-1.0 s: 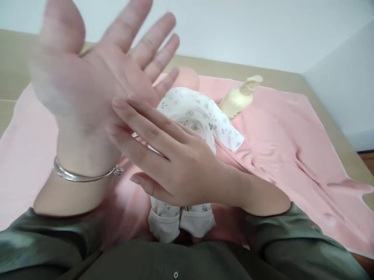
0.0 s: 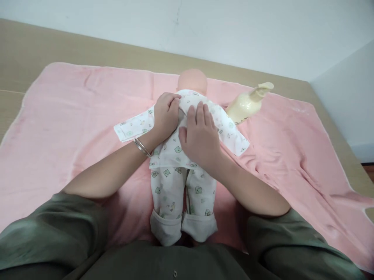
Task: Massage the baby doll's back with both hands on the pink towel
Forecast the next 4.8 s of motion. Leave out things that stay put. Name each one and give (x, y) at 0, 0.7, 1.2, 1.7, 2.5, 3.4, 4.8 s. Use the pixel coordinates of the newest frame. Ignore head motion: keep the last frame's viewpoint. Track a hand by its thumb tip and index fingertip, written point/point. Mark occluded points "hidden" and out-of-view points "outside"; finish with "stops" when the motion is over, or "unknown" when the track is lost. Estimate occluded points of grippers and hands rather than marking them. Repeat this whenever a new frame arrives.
left hand: (173, 99)/(181, 100) (172, 96)/(181, 101) (175, 99)/(183, 102) (180, 105)/(185, 101) (181, 102)/(183, 97) (188, 113)/(186, 108) (181, 105)/(186, 106)
right hand: (183, 124)/(190, 104) (181, 126)/(177, 106) (181, 125)/(181, 104) (189, 114)/(191, 98) (187, 121)/(192, 104) (196, 105)/(196, 100) (190, 116)/(191, 123)

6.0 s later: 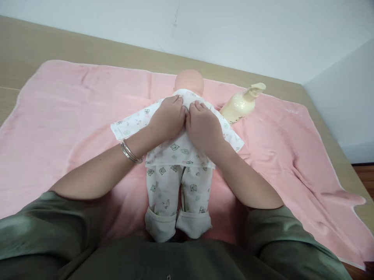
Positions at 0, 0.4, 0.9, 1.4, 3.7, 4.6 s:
left hand: (182, 106)/(184, 110) (178, 103)/(181, 110) (181, 106)/(183, 104) (181, 105)/(184, 101) (177, 104)/(179, 98) (177, 105)/(179, 97)
right hand: (189, 114)/(188, 106) (187, 114)/(185, 106) (188, 108)/(190, 97) (189, 118)/(189, 108) unknown

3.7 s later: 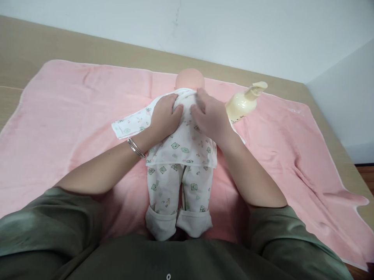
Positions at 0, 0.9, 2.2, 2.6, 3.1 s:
left hand: (178, 103)/(180, 97) (178, 104)/(180, 96) (209, 84)/(217, 87) (237, 29)/(241, 66) (220, 53)/(235, 89)

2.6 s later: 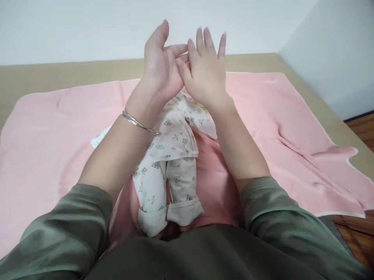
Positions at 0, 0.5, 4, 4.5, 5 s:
left hand: (165, 20)/(192, 53) (165, 47)/(194, 76) unknown
right hand: (181, 63)/(181, 39) (173, 65)/(178, 72) (64, 106)/(82, 105) (127, 83)/(124, 32) (155, 107)/(152, 92)

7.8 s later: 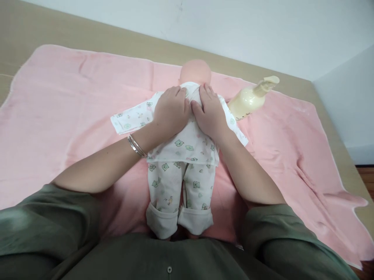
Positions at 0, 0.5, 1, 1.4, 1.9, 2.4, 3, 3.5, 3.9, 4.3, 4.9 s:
left hand: (186, 99)/(190, 95) (184, 97)/(186, 99) (185, 101)/(183, 105) (191, 105)/(189, 99) (187, 98)/(188, 99) (186, 101)/(187, 100) (187, 100)/(187, 97) (188, 101)/(189, 95) (187, 97)/(187, 96) (191, 106)/(190, 95) (191, 106)/(187, 95)
right hand: (192, 98)/(197, 84) (192, 108)/(195, 94) (194, 107)/(201, 93) (195, 101)/(202, 87) (195, 103)/(196, 104) (196, 104)/(199, 97) (195, 102)/(200, 87) (196, 102)/(201, 87) (192, 105)/(195, 93) (195, 103)/(199, 87) (197, 101)/(200, 87)

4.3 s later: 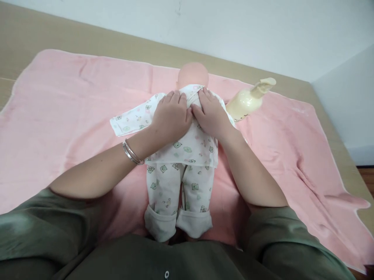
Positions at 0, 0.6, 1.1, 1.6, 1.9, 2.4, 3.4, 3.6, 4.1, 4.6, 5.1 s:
left hand: (190, 108)/(189, 97) (189, 108)/(186, 97) (185, 101)/(186, 97) (183, 96)/(187, 99) (182, 97)/(185, 94) (186, 103)/(189, 102) (183, 99)/(186, 104) (187, 103)/(191, 95) (175, 100)/(186, 92) stops
right hand: (193, 105)/(197, 89) (195, 103)/(198, 89) (192, 109)/(193, 93) (191, 109)/(195, 94) (195, 105)/(193, 94) (196, 103)/(194, 93) (188, 113)/(190, 98) (194, 106)/(193, 93) (184, 116)/(182, 99) (193, 103)/(196, 78) (186, 108)/(186, 87)

